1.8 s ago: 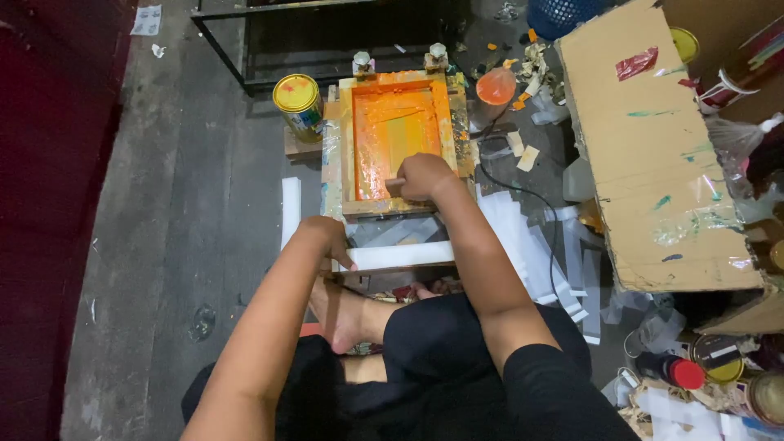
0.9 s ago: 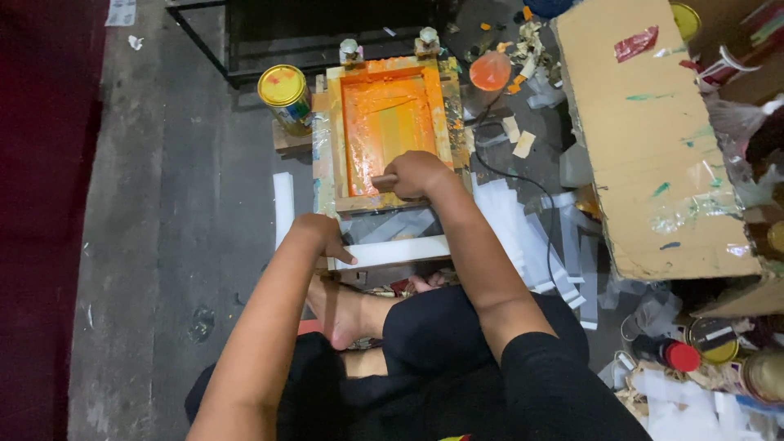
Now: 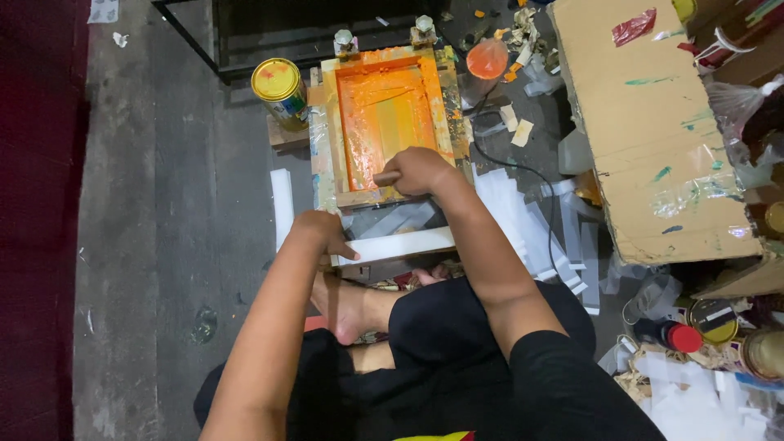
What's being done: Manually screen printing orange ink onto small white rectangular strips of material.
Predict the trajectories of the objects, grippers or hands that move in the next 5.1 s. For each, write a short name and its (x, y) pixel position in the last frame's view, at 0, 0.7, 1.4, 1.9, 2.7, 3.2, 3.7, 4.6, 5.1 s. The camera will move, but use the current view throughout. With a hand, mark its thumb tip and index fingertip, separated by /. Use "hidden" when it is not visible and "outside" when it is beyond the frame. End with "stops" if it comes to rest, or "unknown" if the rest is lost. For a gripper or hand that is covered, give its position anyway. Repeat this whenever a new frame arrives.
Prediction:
small wooden squeegee: (392, 178) (389, 173) (385, 155) (382, 148) (384, 168) (386, 147) (381, 148) (383, 142) (388, 173)
right hand: (404, 185)/(386, 181) (396, 184)/(382, 170) (393, 162)/(378, 146) (395, 154)/(375, 148) (395, 168)/(385, 164) (396, 158)/(380, 139) (389, 152)/(374, 142) (394, 149)/(382, 133) (400, 173)/(398, 174)

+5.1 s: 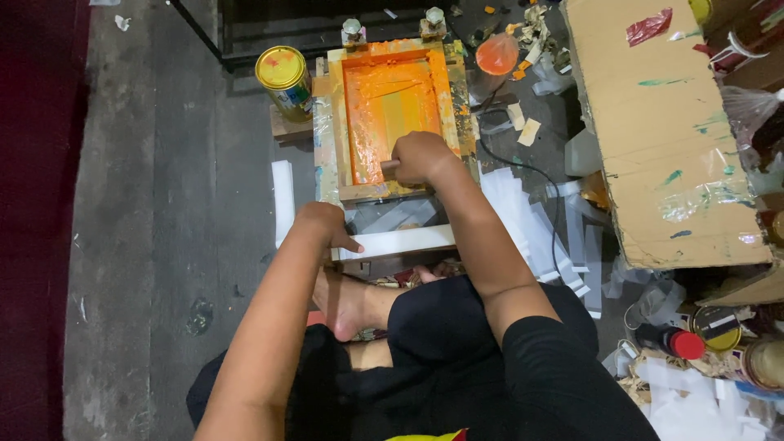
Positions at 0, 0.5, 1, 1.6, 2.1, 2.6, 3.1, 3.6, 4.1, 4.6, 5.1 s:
small wooden squeegee: (394, 168) (391, 144) (389, 139) (391, 170) (396, 159) (433, 175) (430, 159) (428, 164) (432, 144) (430, 138) (430, 153)
translucent white strip: hidden hidden hidden hidden hidden hidden hidden hidden (398, 184) (399, 185) (383, 211)
left hand: (359, 252)/(332, 236) (362, 252)/(332, 236) (360, 250)/(334, 235) (363, 252)/(333, 234) (368, 248)/(335, 229) (367, 237)/(332, 219) (367, 231)/(331, 224) (366, 223)/(331, 225) (362, 205)/(335, 221) (390, 193)/(386, 180) (367, 231)/(368, 219)
right hand: (407, 168)/(404, 170) (401, 156)/(386, 133) (394, 148)/(387, 141) (407, 176)/(396, 173) (410, 167)/(395, 148) (451, 189)/(431, 165) (430, 185)/(415, 153) (429, 183)/(420, 148) (417, 167)/(425, 139) (414, 165)/(425, 131) (421, 178)/(419, 137)

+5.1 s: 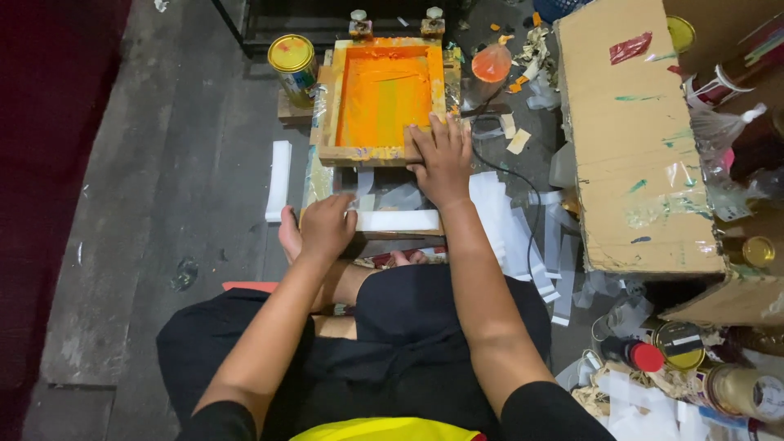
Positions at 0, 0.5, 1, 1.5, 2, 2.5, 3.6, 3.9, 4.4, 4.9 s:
small wooden squeegee: (420, 143) (426, 154) (435, 155) stops
translucent white strip: (365, 186) (354, 231) (359, 263) (358, 287) (346, 314) (379, 344) (353, 286) (352, 262) (352, 246) (351, 245)
left hand: (352, 210)/(354, 198) (321, 239)/(320, 226) (319, 262)/(324, 248) (303, 275)/(310, 271) (292, 285)/(302, 286) (311, 318)/(328, 306) (298, 273)/(302, 272) (287, 248)/(288, 253) (379, 242)/(378, 207) (379, 230)/(393, 207)
right hand: (410, 168)/(410, 126) (413, 181)/(413, 141) (417, 238)/(419, 227) (426, 248)/(433, 242) (416, 279)/(405, 249) (355, 302)/(345, 272) (401, 246)/(399, 233) (421, 232)/(413, 221) (415, 223)/(410, 208) (413, 225)/(410, 215)

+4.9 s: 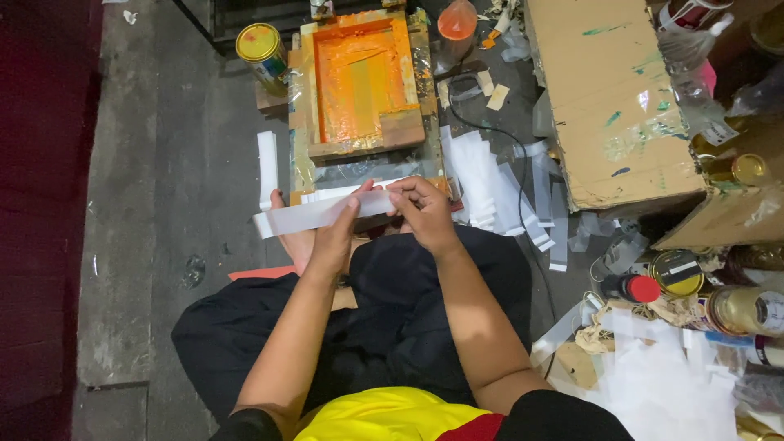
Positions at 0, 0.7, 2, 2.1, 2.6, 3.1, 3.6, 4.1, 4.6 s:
translucent white strip: (325, 213) (346, 203) (369, 194) (374, 197) (402, 213) (389, 212) (348, 204) (322, 204) (311, 210)
left hand: (354, 200)/(367, 180) (296, 211)/(291, 220) (303, 211)/(295, 197) (308, 213)/(299, 199) (352, 226)/(338, 208) (326, 221)/(314, 207) (288, 214)/(280, 201) (265, 211)/(245, 194) (307, 219)/(276, 188)
right hand: (390, 194)/(386, 185) (409, 186)/(406, 178) (412, 189)/(413, 158) (399, 195)/(396, 167) (351, 223)/(345, 207) (362, 213)/(357, 206) (381, 198)/(369, 199) (384, 194)/(381, 184) (380, 201)/(381, 191)

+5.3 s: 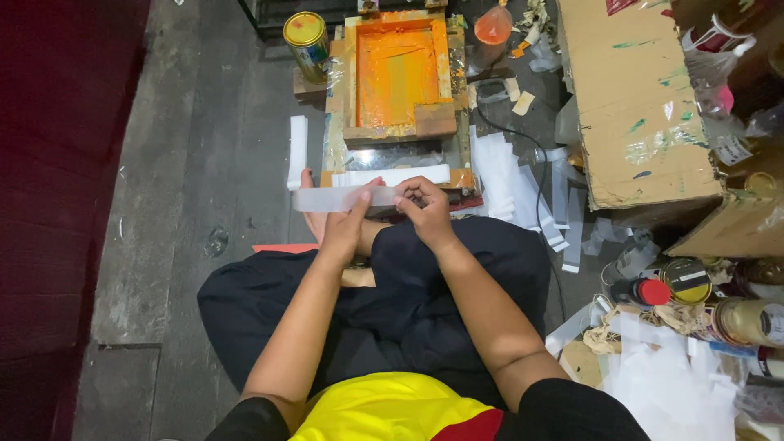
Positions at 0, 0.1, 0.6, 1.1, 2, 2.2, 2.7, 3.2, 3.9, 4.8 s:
translucent white strip: (349, 197) (339, 197) (356, 196) (324, 216) (255, 131) (261, 130) (280, 138) (281, 147) (291, 142) (291, 142)
left hand: (364, 191)/(375, 174) (358, 186)/(348, 165) (296, 205)/(305, 195) (269, 229)/(264, 223) (253, 184)/(248, 175) (258, 180)/(258, 173) (277, 184)/(275, 169) (274, 189)/(272, 167) (316, 194)/(312, 173) (363, 182)/(363, 166)
right hand: (396, 197)/(398, 192) (399, 194)/(401, 190) (411, 189)/(412, 183) (378, 215)/(384, 206) (253, 92)/(244, 88) (258, 85)/(250, 82) (285, 100)/(277, 99) (279, 124)/(273, 113) (409, 181)/(407, 159) (424, 177)/(415, 160)

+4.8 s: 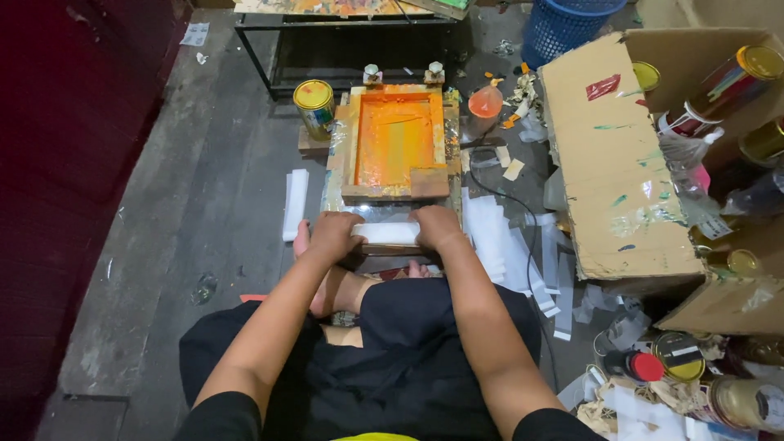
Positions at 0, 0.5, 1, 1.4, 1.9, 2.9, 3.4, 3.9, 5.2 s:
translucent white strip: hidden hidden (390, 230) (387, 224) (387, 210) (406, 221) (358, 211) (355, 210) (388, 210)
left hand: (361, 239)/(362, 224) (367, 244)/(367, 225) (360, 240)/(359, 225) (364, 231)/(363, 227) (331, 219)/(321, 205) (348, 226)/(336, 216) (304, 216)/(290, 208) (345, 217)/(338, 204) (334, 218)/(327, 215)
right hand: (421, 238)/(413, 221) (421, 236)/(417, 218) (421, 232)/(415, 218) (410, 234)/(408, 214) (435, 206)/(435, 197) (387, 214)/(379, 204) (411, 201)/(407, 187) (422, 200)/(421, 189) (442, 197)/(445, 189)

